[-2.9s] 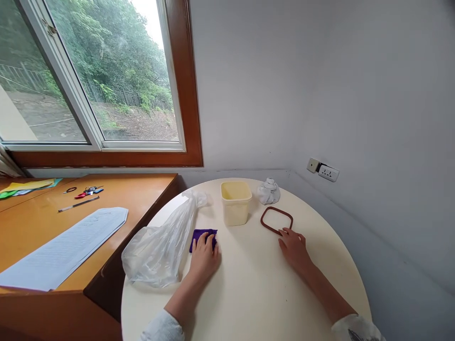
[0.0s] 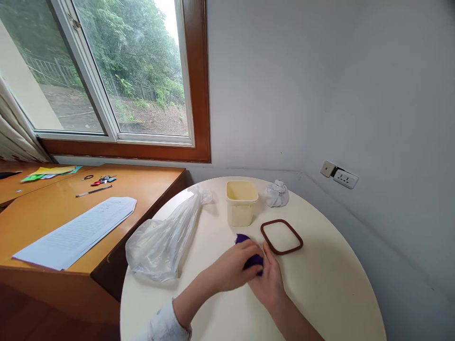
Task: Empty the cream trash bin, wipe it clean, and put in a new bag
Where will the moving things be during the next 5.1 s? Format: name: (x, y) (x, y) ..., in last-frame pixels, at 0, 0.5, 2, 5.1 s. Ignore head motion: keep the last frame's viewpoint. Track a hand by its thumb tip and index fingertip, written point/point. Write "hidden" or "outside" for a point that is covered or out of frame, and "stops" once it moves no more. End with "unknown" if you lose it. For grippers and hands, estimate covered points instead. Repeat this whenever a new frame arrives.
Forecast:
purple cloth: (251, 257) (303, 237) (288, 240) hidden
brown square bin rim: (282, 237) (280, 236) (206, 241) (206, 241)
cream trash bin: (241, 203) (241, 203) (245, 205) (273, 272)
left hand: (256, 265)/(266, 262) (279, 261)/(282, 247) (243, 212)/(238, 209) (257, 306)/(253, 242)
right hand: (263, 243)/(247, 242) (315, 238)/(310, 229) (295, 237)/(292, 232) unknown

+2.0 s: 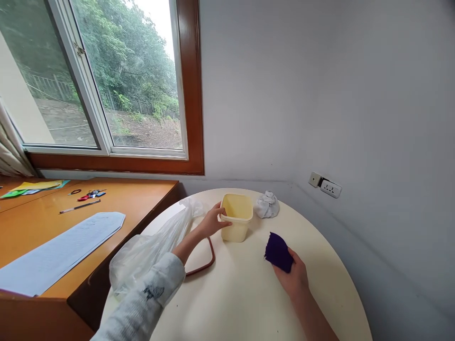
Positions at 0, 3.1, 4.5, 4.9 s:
cream trash bin: (235, 217) (261, 285) (262, 294) (259, 289)
left hand: (233, 225)/(229, 221) (246, 324)/(241, 254) (247, 320)/(247, 275) (249, 319)/(243, 271)

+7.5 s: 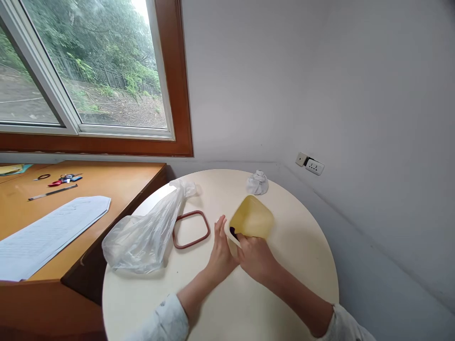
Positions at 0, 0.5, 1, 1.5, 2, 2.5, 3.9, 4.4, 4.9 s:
purple cloth: (234, 233) (241, 248) (242, 247) (243, 246) (259, 244) (238, 243) (241, 228) (247, 246) (238, 234)
left hand: (242, 246)/(226, 218) (242, 244)/(230, 215) (244, 249)/(235, 218) (245, 249)/(235, 214) (242, 253)/(235, 209) (241, 239)/(226, 213) (244, 247)/(233, 214) (240, 245)/(229, 206) (242, 239)/(226, 209)
right hand: (241, 246)/(236, 240) (244, 254)/(254, 270) (232, 244)/(231, 245) (247, 253)/(248, 263) (269, 251)/(257, 247) (239, 250)/(234, 245) (251, 246)/(249, 243) (259, 257)/(246, 245) (244, 237)/(239, 238)

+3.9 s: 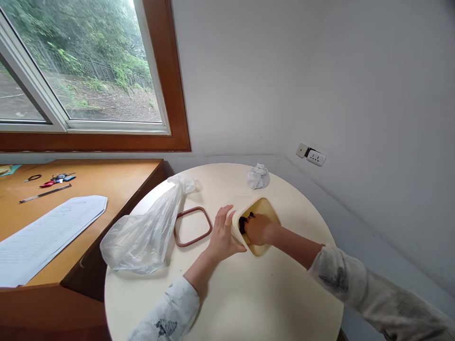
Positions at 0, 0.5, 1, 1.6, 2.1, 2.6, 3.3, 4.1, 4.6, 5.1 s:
purple cloth: (244, 224) (251, 242) (242, 230) (250, 241) (258, 243) (268, 246) (285, 212) (257, 238) (274, 185) (253, 223)
cream trash bin: (254, 224) (250, 220) (251, 214) (255, 221) (257, 224) (264, 226) (256, 216) (249, 214) (249, 214) (242, 210)
left hand: (247, 243)/(236, 210) (244, 241)/(231, 201) (246, 235)/(228, 206) (247, 238)/(236, 208) (249, 242)/(246, 216) (253, 245)/(246, 209) (252, 240)/(236, 203) stops
right hand: (255, 241)/(253, 238) (264, 253)/(250, 242) (248, 233)/(243, 234) (259, 246)/(253, 250) unknown

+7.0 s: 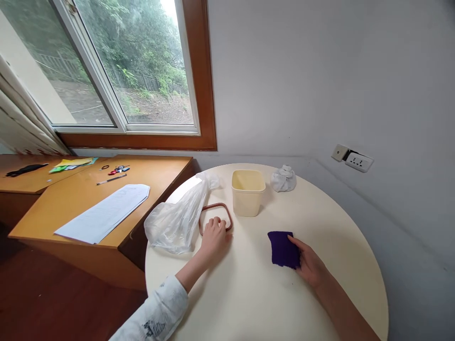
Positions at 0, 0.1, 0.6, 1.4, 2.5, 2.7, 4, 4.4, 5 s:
purple cloth: (284, 249) (283, 250) (270, 243) (283, 230) (251, 236) (244, 237) (265, 236) (259, 261) (238, 268)
brown square bin rim: (215, 220) (215, 221) (242, 270) (255, 256) (256, 261) (254, 264) (242, 251) (240, 242) (244, 242)
left hand: (230, 232)/(228, 225) (225, 234)/(226, 234) (236, 301)/(240, 314) (242, 254)/(247, 226) (243, 226)/(249, 230) (236, 222)/(246, 229) (239, 228)/(242, 223) (230, 223)/(232, 219) (227, 224)/(229, 220)
right hand: (286, 237)/(281, 236) (285, 237)/(280, 237) (274, 236)/(265, 231) (281, 233)/(275, 223) (249, 240)/(245, 223) (240, 240)/(236, 226) (268, 238)/(260, 227) (260, 275)/(249, 252) (233, 279)/(226, 256)

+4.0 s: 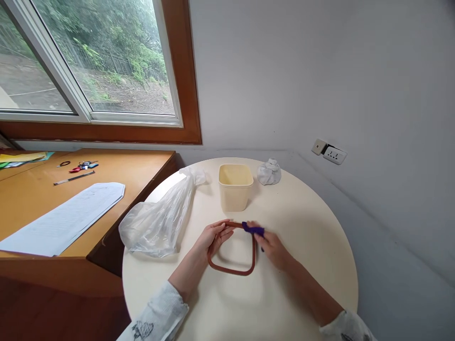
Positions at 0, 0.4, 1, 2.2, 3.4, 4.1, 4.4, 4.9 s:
purple cloth: (255, 231) (249, 256) (228, 266) (259, 230) hidden (255, 245) (256, 244) (269, 229)
brown square bin rim: (232, 248) (229, 239) (233, 238) (238, 238) (236, 238) (228, 238) (237, 257) (233, 237)
left hand: (227, 224)/(230, 220) (218, 220)/(220, 216) (216, 221)/(218, 217) (220, 223)/(220, 221) (220, 219)/(222, 217) (218, 213)/(220, 212) (234, 226)/(236, 226) (221, 216)/(222, 213)
right hand: (257, 233)/(249, 222) (250, 270)/(239, 249) (223, 279)/(216, 255) (265, 221)/(258, 219) unknown

